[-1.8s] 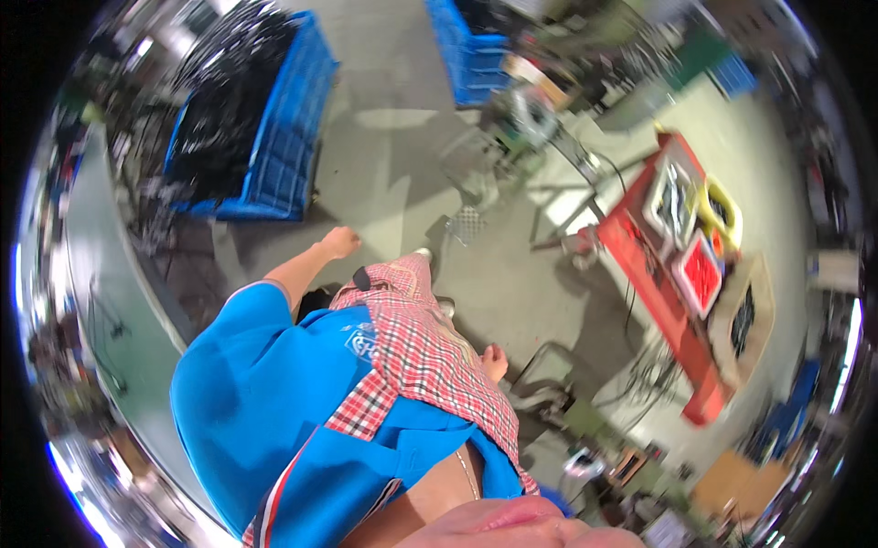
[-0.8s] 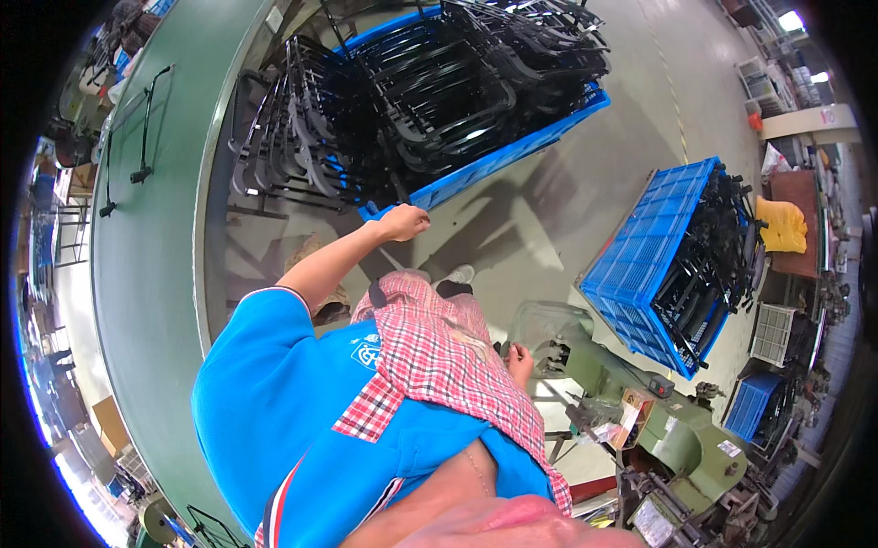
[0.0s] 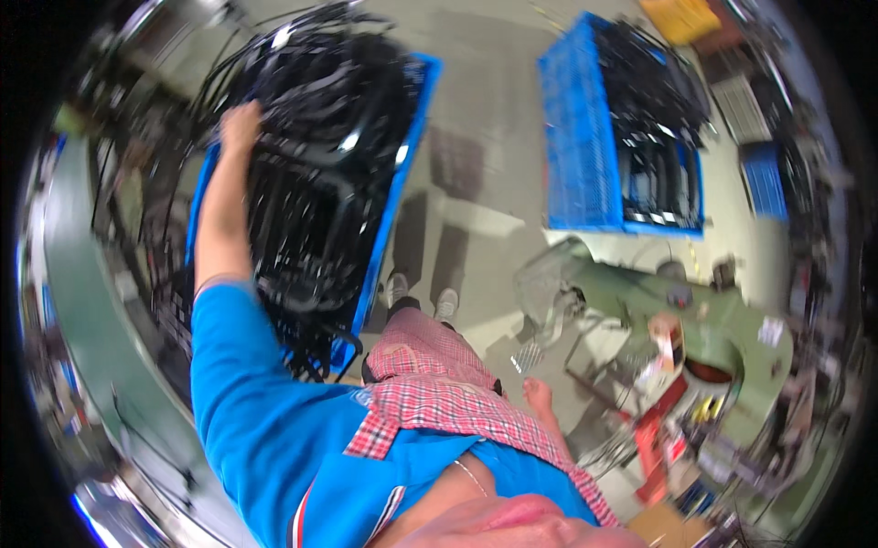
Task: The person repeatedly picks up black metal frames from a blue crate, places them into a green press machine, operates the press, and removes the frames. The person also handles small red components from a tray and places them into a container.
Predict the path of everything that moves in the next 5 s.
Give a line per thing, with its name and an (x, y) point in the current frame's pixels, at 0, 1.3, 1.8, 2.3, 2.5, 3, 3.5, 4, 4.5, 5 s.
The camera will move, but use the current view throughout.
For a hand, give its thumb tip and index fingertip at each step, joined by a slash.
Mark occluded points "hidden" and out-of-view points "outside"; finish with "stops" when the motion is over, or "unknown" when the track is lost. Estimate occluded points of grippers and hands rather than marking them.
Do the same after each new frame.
black metal frame with curved end brackets: (254, 116) (580, 97) (576, 119) (595, 297) (596, 364) (622, 387) (633, 374) (636, 370) (621, 359) (622, 370)
black U-shaped handle frame with plastic hinges: hidden (675, 141) (727, 219) (633, 357) (609, 398) (629, 411) (644, 396) (644, 395) (633, 385) (632, 391)
left hand: (254, 115)/(254, 111) (586, 105)/(579, 99) (565, 111)/(561, 107) (589, 300)/(596, 287) (587, 366)/(597, 357) (625, 399)/(628, 391) (640, 393)/(641, 384) (646, 391)/(645, 381) (631, 384)/(630, 375) (669, 352)/(669, 351)
right hand: (524, 382)/(524, 381) (677, 136)/(670, 134) (734, 222)/(724, 214) (630, 381)/(623, 375) (605, 417)/(599, 415) (624, 425)/(636, 417) (636, 413)/(656, 401) (638, 413)/(646, 406) (626, 406)/(641, 394) (625, 410)/(643, 400)

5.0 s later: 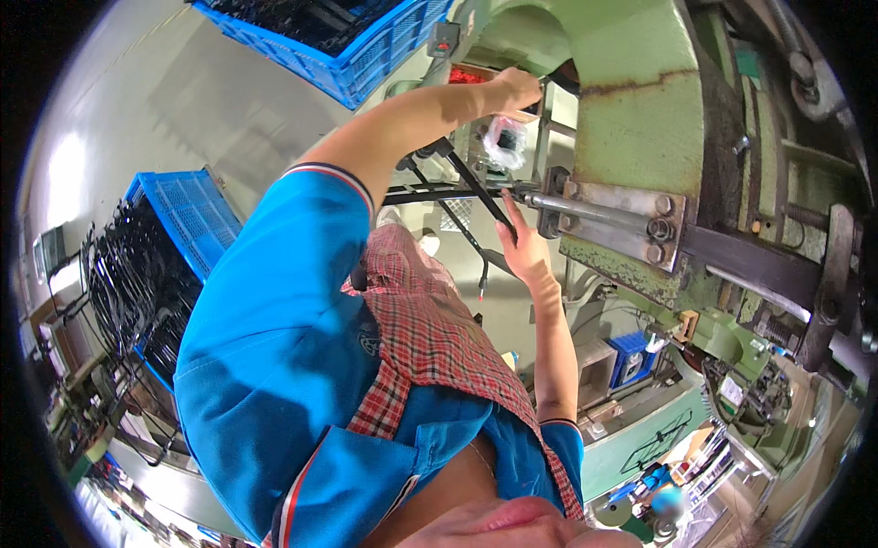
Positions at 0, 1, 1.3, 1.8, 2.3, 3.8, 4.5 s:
black metal frame with curved end brackets: (432, 193) (433, 190) (421, 197) (414, 216) (421, 225) (416, 199) (417, 219)
black U-shaped handle frame with plastic hinges: (480, 199) (486, 210) (487, 211) (498, 211) (507, 211) (501, 196) (506, 212)
left hand: (519, 99)/(521, 98) (494, 202)/(489, 168) (447, 188)/(457, 171) (467, 184)/(473, 168) (476, 184)/(481, 165) (463, 88)/(465, 85) (495, 191)/(501, 177)
right hand: (500, 225)/(509, 195) (495, 224)/(508, 188) (503, 232)/(507, 221) (513, 231)/(517, 219) stops

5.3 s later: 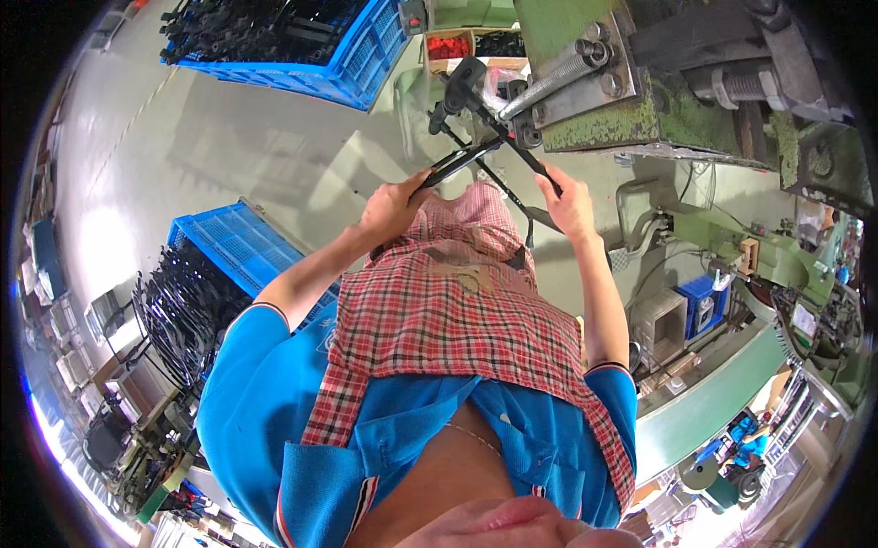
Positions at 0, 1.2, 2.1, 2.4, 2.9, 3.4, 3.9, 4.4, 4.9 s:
black metal frame with curved end brackets: (439, 171) (533, 261) (728, 295) (722, 276) (745, 254) (742, 249) (726, 252) (720, 258) (751, 260)
black U-shaped handle frame with plastic hinges: (519, 153) (561, 249) (690, 313) (701, 290) (717, 286) (717, 284) (712, 275) (703, 280) (718, 287)
small red plastic cap: (512, 134) (565, 238) hidden hidden hidden hidden hidden hidden hidden
left hand: (425, 193)/(430, 169) (479, 255)/(479, 240) (675, 318)/(681, 308) (737, 275)/(745, 279) (746, 258)/(751, 258) (749, 265)/(751, 261) (745, 257)/(745, 252) (744, 254)/(743, 254) (748, 285)/(751, 278)
right hand: (537, 176)/(540, 164) (587, 292)/(591, 268) (723, 326)/(726, 334) (717, 299)/(723, 301) (740, 292)/(744, 295) (736, 290)/(742, 289) (721, 290)/(726, 287) (712, 288)/(719, 285) (736, 282)/(740, 285)

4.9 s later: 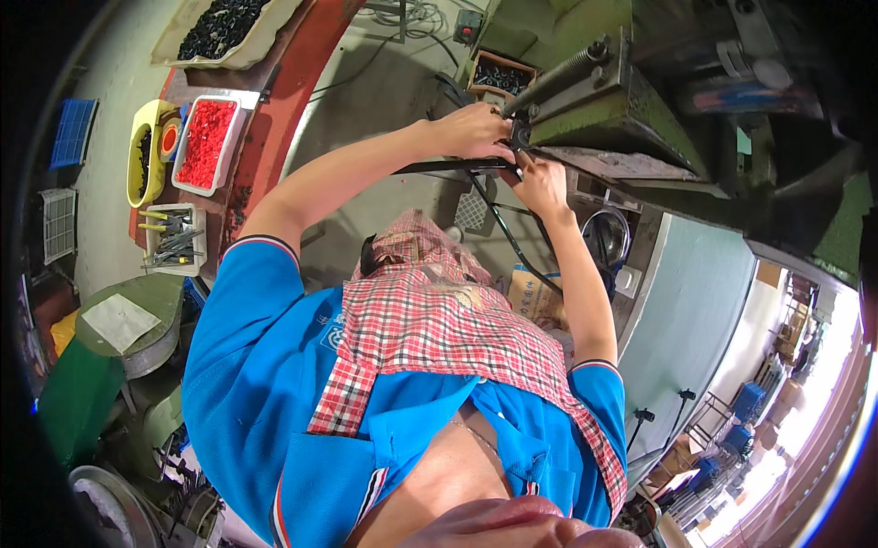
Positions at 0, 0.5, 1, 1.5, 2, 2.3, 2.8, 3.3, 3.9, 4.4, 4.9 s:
black metal frame with curved end brackets: (439, 166) (427, 169) (519, 199) (507, 191) (509, 195) (511, 199) (518, 254) (686, 383) (720, 268) stops
black U-shaped handle frame with plastic hinges: (510, 185) (517, 199) (420, 154) (432, 164) (438, 169) (439, 172) (451, 213) (690, 444) (725, 257) stops
left hand: (510, 160)/(510, 136) (448, 164)/(495, 139) (460, 134)/(508, 135) (439, 150)/(457, 124) (437, 161)/(442, 147) (438, 161)/(443, 147) (423, 208)/(431, 190) (637, 329)/(663, 338) (455, 282)/(463, 268) (374, 278)/(376, 262) (460, 216)/(463, 204)
right hand: (503, 169)/(516, 159) (502, 163)/(514, 143) (513, 152)/(514, 131) (529, 186)/(542, 166) (535, 221)/(540, 209) (535, 222)/(541, 212) (526, 276)/(537, 259) (659, 448)/(671, 449) (523, 167)/(522, 162) (515, 158)/(520, 156) (515, 157)/(515, 163)

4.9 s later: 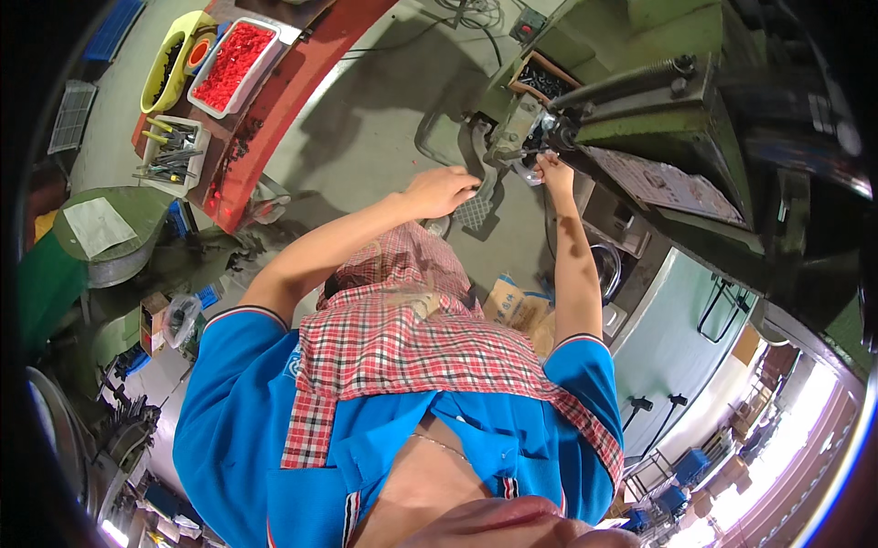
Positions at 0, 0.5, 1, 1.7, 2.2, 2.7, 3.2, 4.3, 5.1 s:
black U-shaped handle frame with plastic hinges: (649, 425) (649, 425) (649, 425) (649, 425) (649, 425) (652, 415) (531, 487) (298, 494) (258, 510)
black metal frame with curved end brackets: hidden hidden hidden hidden hidden hidden hidden (342, 503) (260, 501)
small metal rivet: (540, 162) (536, 182) (288, 255) hidden hidden hidden hidden hidden hidden
left hand: (471, 193)/(477, 183) (530, 187)/(530, 185) (290, 253)/(293, 249) (186, 382)/(183, 381) (207, 363)/(211, 367) (278, 353)/(274, 352) (364, 405)/(359, 397) (332, 500)/(329, 499) (256, 500)/(250, 495)
right hand: (537, 155)/(535, 161) (539, 182)/(535, 191) (561, 128)/(545, 125) (534, 172)/(535, 161) (600, 332)/(611, 329) (635, 400)/(634, 408) (599, 457)/(608, 452) (301, 471)/(304, 463) (277, 460)/(277, 454)

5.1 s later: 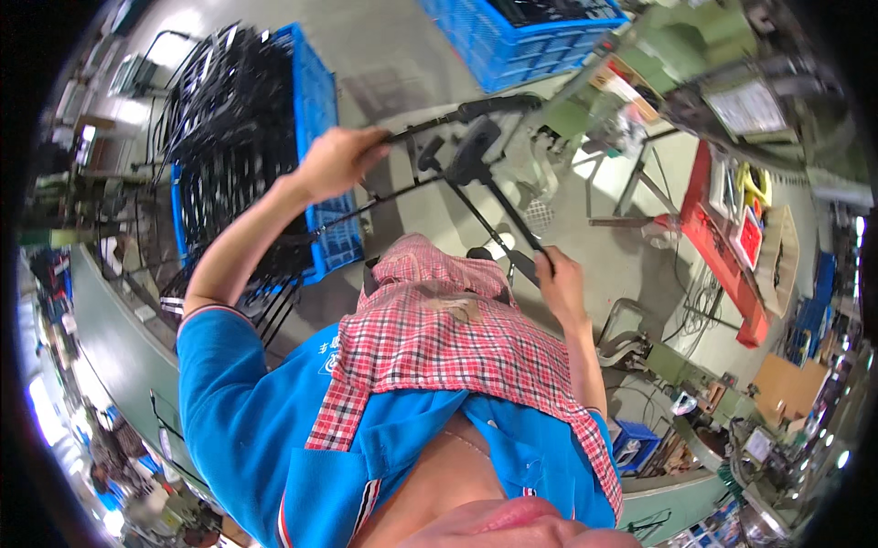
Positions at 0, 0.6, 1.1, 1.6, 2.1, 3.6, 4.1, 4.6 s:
black U-shaped handle frame with plastic hinges: (497, 212) (661, 165) (674, 119) (643, 104) (633, 68) (659, 123) (663, 120) (680, 111)
black metal frame with curved end brackets: (370, 158) (576, 155) (582, 111) (559, 115) (567, 123) (575, 126) (577, 128) (568, 122)
left hand: (383, 151)/(385, 137) (593, 166)/(588, 158) (607, 119)/(609, 114) (590, 128)/(585, 123) (635, 91)/(635, 93) (645, 136)/(629, 124) (615, 136)/(612, 116) (620, 110)/(631, 110)
right hand: (538, 255)/(540, 254) (617, 191)/(636, 164) (633, 152)/(651, 132) (612, 158)/(623, 144) (616, 162)/(635, 138) (616, 164)/(629, 146) (618, 164)/(629, 149) (640, 167)/(638, 168)

